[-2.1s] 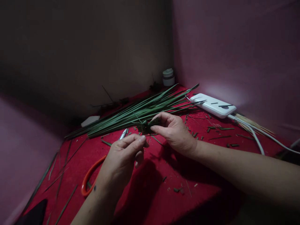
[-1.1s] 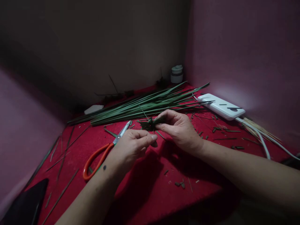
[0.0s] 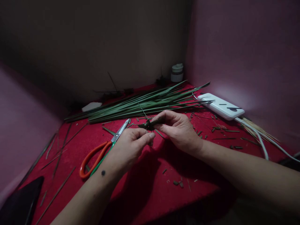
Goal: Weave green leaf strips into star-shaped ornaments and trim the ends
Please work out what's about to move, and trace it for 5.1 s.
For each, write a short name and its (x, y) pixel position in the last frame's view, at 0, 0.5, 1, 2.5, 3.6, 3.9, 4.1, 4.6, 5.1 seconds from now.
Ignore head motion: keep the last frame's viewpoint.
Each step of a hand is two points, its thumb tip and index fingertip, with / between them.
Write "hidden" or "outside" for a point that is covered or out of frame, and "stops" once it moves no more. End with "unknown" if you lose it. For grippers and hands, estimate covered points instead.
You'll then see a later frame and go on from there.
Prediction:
woven green leaf ornament: (148, 126) (149, 124) (149, 123) (152, 118) (151, 119) (154, 117) (154, 117) (151, 121) (150, 123)
left hand: (156, 134)/(152, 146) (151, 131)/(150, 140) (150, 129)/(150, 135) (150, 129)/(150, 129) (151, 131)/(153, 132) (150, 130)/(149, 128) (157, 131)/(149, 116) (160, 130)/(139, 109) (158, 129)/(151, 122)
right hand: (154, 125)/(153, 124) (154, 126)/(152, 126) (155, 125)/(154, 123) (158, 120)/(157, 117) (158, 121)/(157, 117) (159, 119)/(160, 115) (161, 118)/(161, 113) (159, 124)/(158, 119) (156, 126)/(158, 122)

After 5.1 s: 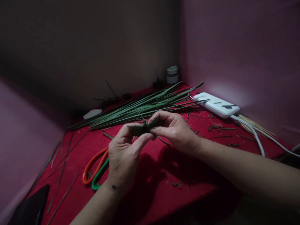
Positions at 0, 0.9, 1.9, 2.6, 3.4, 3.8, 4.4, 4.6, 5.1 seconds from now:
woven green leaf ornament: (144, 128) (146, 129) (145, 125) (145, 127) (145, 142) (145, 142) (153, 128) (158, 124) (144, 125)
left hand: (152, 133)/(146, 127) (146, 137)/(144, 130) (147, 134)/(141, 121) (149, 134)/(143, 121) (135, 126)/(139, 130) (136, 125)/(137, 133) (133, 123)/(134, 126) (130, 125)/(133, 128) (132, 119)/(134, 123)
right hand: (150, 130)/(152, 127) (151, 136)/(150, 130) (148, 131)/(151, 122) (148, 131)/(151, 123) (149, 148)/(149, 142) (150, 145)/(148, 132) (157, 130)/(156, 118) (164, 125)/(159, 113) (161, 109)/(152, 115)

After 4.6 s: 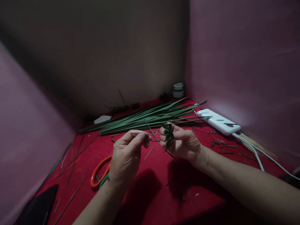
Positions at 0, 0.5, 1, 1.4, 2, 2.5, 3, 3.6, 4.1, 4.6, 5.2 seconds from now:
woven green leaf ornament: (168, 136) (156, 135) (153, 147) (152, 151) (155, 153) (156, 153) (155, 151) (152, 149) stops
left hand: (145, 134)/(147, 137) (146, 129)/(147, 133) (147, 136)/(146, 141) (148, 140)/(146, 142) (147, 143)/(149, 144) (149, 147)/(152, 148) (146, 144)/(149, 145) (142, 143)/(144, 143) stops
right hand: (173, 137)/(169, 126) (169, 122)/(161, 127) (167, 122)/(164, 121) (167, 125)/(164, 124) (166, 128)/(165, 127) (166, 128)/(165, 127) (165, 130)/(164, 129) stops

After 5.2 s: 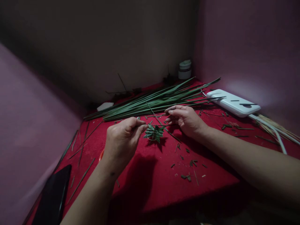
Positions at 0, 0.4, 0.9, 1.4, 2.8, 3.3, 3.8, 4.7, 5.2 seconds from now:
woven green leaf ornament: (154, 133) (154, 131) (154, 130) (159, 128) (163, 133) (162, 131) (161, 130) (162, 127) (165, 125)
scissors with orange and green handles: (102, 155) (102, 155) (102, 155) (102, 155) (102, 155) (102, 155) (102, 155) (116, 159) (122, 160)
left hand: (146, 125)/(146, 126) (146, 125)/(145, 125) (148, 126)/(146, 126) (150, 129)/(151, 129) (155, 134)/(159, 134) (157, 134)/(159, 132) (154, 130)/(156, 126) unknown
right hand: (169, 113)/(167, 112) (169, 113)/(167, 112) (169, 113)/(167, 112) (169, 113)/(167, 112) (163, 133)/(161, 127) (163, 134)/(160, 127) (164, 133)/(160, 126) (165, 130)/(161, 119) (170, 127)/(165, 114)

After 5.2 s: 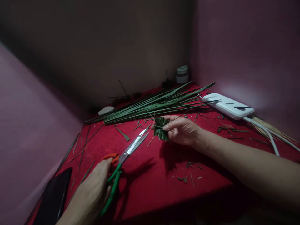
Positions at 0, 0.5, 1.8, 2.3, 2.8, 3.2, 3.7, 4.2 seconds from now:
woven green leaf ornament: (161, 128) (162, 129) (160, 129) (159, 130) (158, 135) (162, 137) (163, 139) (158, 138)
scissors with orange and green handles: (120, 162) (128, 161) (129, 161) (108, 151) (112, 148) (114, 152) (116, 158) (120, 169)
left hand: (115, 177)/(118, 162) (125, 172)/(127, 161) (127, 174)/(128, 169) (107, 166)/(104, 165) (111, 151)/(107, 152) (159, 133)/(160, 129) (166, 128)/(166, 131) (154, 125)/(153, 128)
right hand: (166, 130)/(161, 118) (166, 132)/(161, 121) (163, 132)/(160, 123) (164, 132)/(158, 121) (163, 135)/(156, 126) (164, 136)/(155, 129) (163, 134)/(158, 130) (164, 112)/(159, 120)

